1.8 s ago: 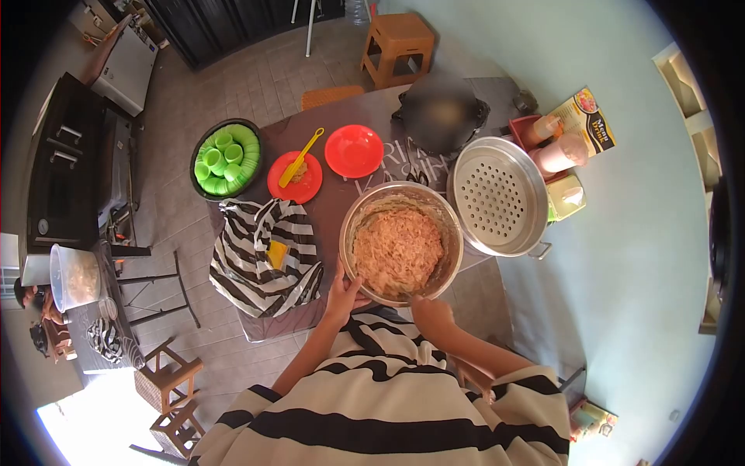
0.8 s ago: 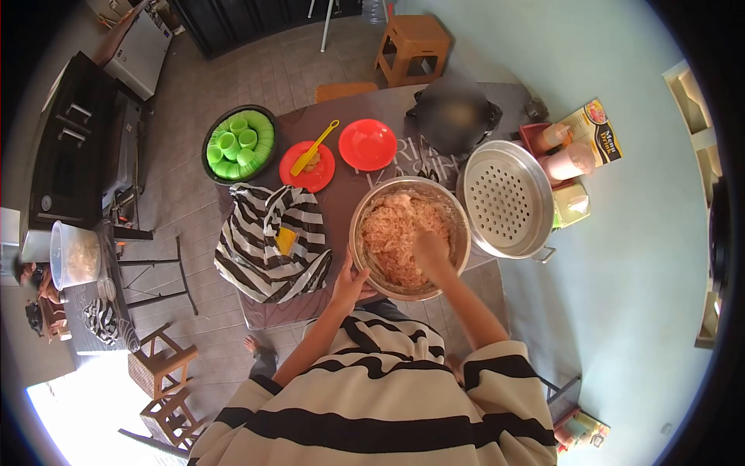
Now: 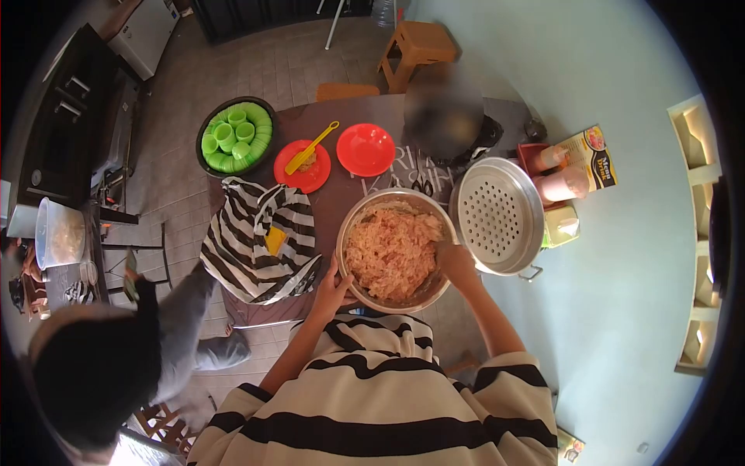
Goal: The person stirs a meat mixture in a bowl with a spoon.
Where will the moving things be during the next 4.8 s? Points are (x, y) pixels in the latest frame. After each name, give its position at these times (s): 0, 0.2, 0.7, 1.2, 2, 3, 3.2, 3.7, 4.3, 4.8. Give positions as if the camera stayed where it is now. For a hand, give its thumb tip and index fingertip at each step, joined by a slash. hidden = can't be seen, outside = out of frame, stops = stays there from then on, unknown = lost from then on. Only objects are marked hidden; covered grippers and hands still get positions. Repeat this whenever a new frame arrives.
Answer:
metal spoon: (434, 247) (421, 223) (383, 258) (432, 225) (438, 230) (380, 266) (389, 252) (417, 256) (398, 237) (448, 251)
left hand: (351, 276)/(334, 255) (353, 277)/(335, 255) (352, 278)/(335, 259) (350, 280)/(350, 281) (353, 281)/(361, 284) (356, 286)/(363, 288) (356, 284)/(362, 286) (355, 281)/(363, 283) (355, 284)/(347, 278) (355, 284)/(347, 276)
right hand: (442, 253)/(443, 250) (429, 235)/(428, 232) (401, 276)/(400, 270) (456, 235)/(457, 238) (455, 241)/(460, 241) (385, 262)/(391, 269) (401, 254)/(405, 261) (440, 266)/(442, 276) (415, 253)/(408, 245) (475, 260)/(471, 258)

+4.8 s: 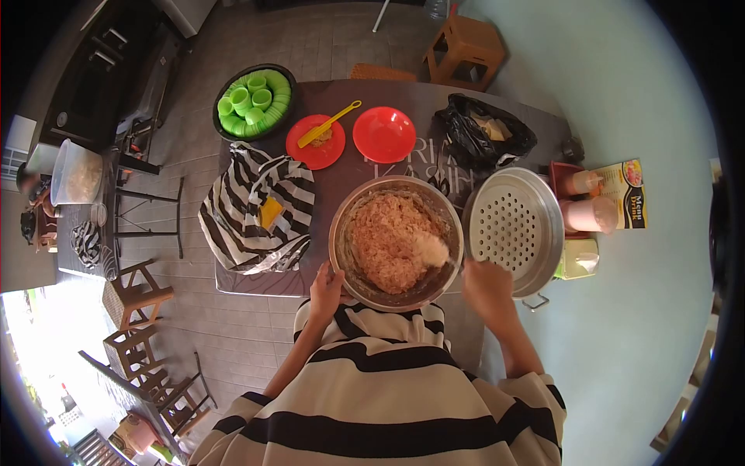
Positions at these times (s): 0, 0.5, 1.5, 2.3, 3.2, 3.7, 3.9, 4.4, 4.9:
metal spoon: (445, 259) (399, 202) (414, 245) (374, 244) (385, 209) (411, 280) (386, 260) (421, 236) (384, 238)
right hand: (472, 276)/(469, 273) (427, 207)/(428, 210) (442, 255)/(443, 253) (388, 257)/(390, 255) (405, 222)/(407, 224) (431, 307)/(438, 300) (403, 274)/(406, 273) (434, 242)/(441, 249) (396, 263)/(399, 261)

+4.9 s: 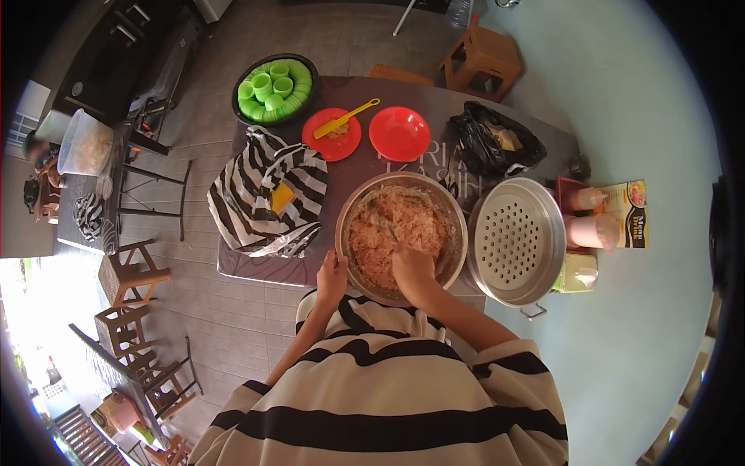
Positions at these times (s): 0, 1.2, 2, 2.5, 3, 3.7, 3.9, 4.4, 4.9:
metal spoon: (392, 233) (441, 228) (386, 267) (433, 240) (436, 212) (441, 264) (421, 282) (374, 269) (397, 222)
left hand: (342, 258)/(342, 251) (344, 255)/(340, 245) (344, 255)/(340, 245) (346, 263)/(346, 257) (351, 268)/(360, 274) stops
right hand: (402, 258)/(405, 257) (451, 249)/(451, 248) (397, 284)/(399, 281) (461, 251)/(461, 252) (448, 224)/(449, 227) (456, 278)/(463, 270) (424, 294)/(436, 286) (377, 270)/(391, 271) (405, 221)/(412, 232)

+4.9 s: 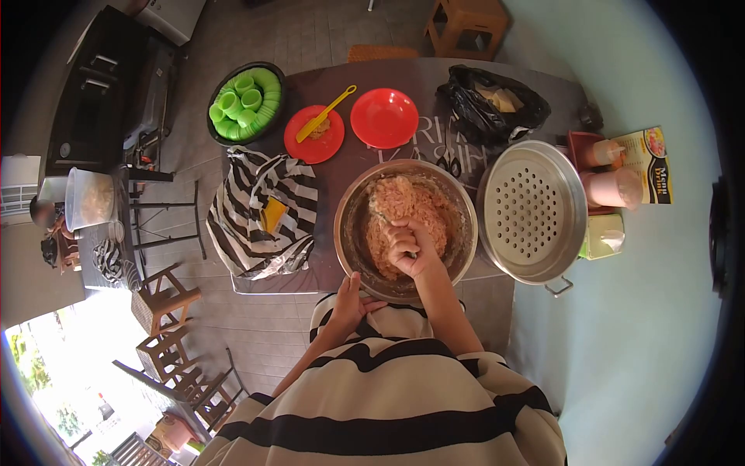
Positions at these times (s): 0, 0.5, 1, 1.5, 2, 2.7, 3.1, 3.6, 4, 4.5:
metal spoon: (390, 221) (437, 220) (455, 256) (442, 212) (447, 222) (448, 222) (453, 218) (461, 251) (405, 287) (384, 272)
left hand: (357, 272)/(366, 270) (356, 271)/(365, 272) (355, 272)/(347, 263) (355, 272)/(347, 258) stops
right hand: (398, 220)/(409, 230) (457, 230)/(460, 240) (479, 278)/(482, 279) (453, 240)/(458, 219) (467, 244)/(471, 230) (473, 238)/(473, 231) (470, 234)/(472, 229) (476, 255)/(479, 261) (410, 288)/(422, 288) (390, 272)/(407, 279)

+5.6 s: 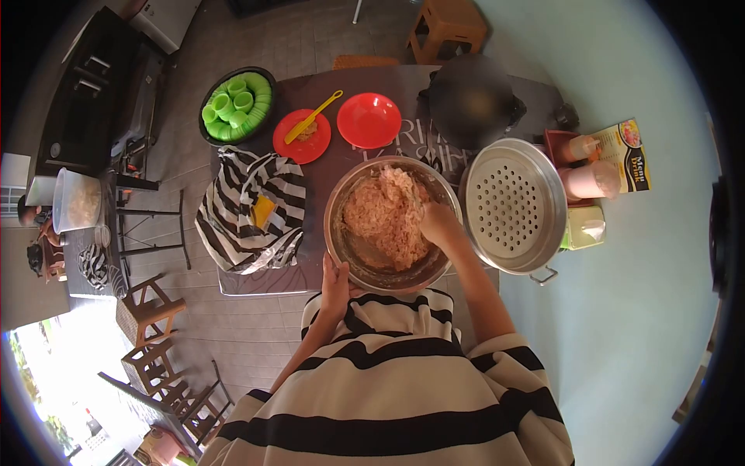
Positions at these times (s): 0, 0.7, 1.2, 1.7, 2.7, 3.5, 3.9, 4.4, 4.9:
metal spoon: (414, 199) (436, 231) (449, 232) (437, 216) (438, 201) (449, 232) (432, 271) (427, 202) (438, 241)
right hand: (423, 217)/(426, 217) (459, 253)/(459, 251) (472, 254)/(473, 258) (458, 225)/(457, 229) (462, 223)/(461, 223) (468, 250)/(475, 260) (451, 277)/(458, 291) (443, 222)/(445, 220) (452, 247)/(460, 252)

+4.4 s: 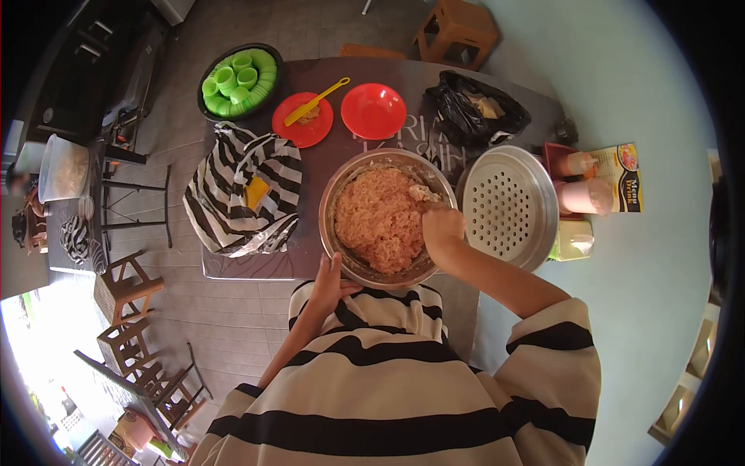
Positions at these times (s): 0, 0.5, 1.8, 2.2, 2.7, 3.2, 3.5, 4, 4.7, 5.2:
metal spoon: (427, 199) (433, 239) (404, 218) (432, 250) (395, 209) (443, 229) (428, 196) (384, 182) (408, 245) (438, 195)
left hand: (340, 255)/(337, 250) (338, 252)/(326, 239) (338, 253)/(326, 242) (340, 254)/(317, 231) (340, 255)/(320, 232) (336, 255)/(316, 231) (340, 257)/(319, 227) (339, 254)/(318, 227) (340, 255)/(321, 228) (342, 260)/(332, 246)
right hand: (442, 221)/(443, 219) (447, 247)/(454, 252) (425, 232)/(426, 238) (445, 271)/(448, 278) (397, 232)/(401, 229) (468, 259)/(469, 257) (440, 217)/(441, 219) (404, 192)/(405, 193) (440, 263)/(437, 251) (455, 204)/(456, 205)

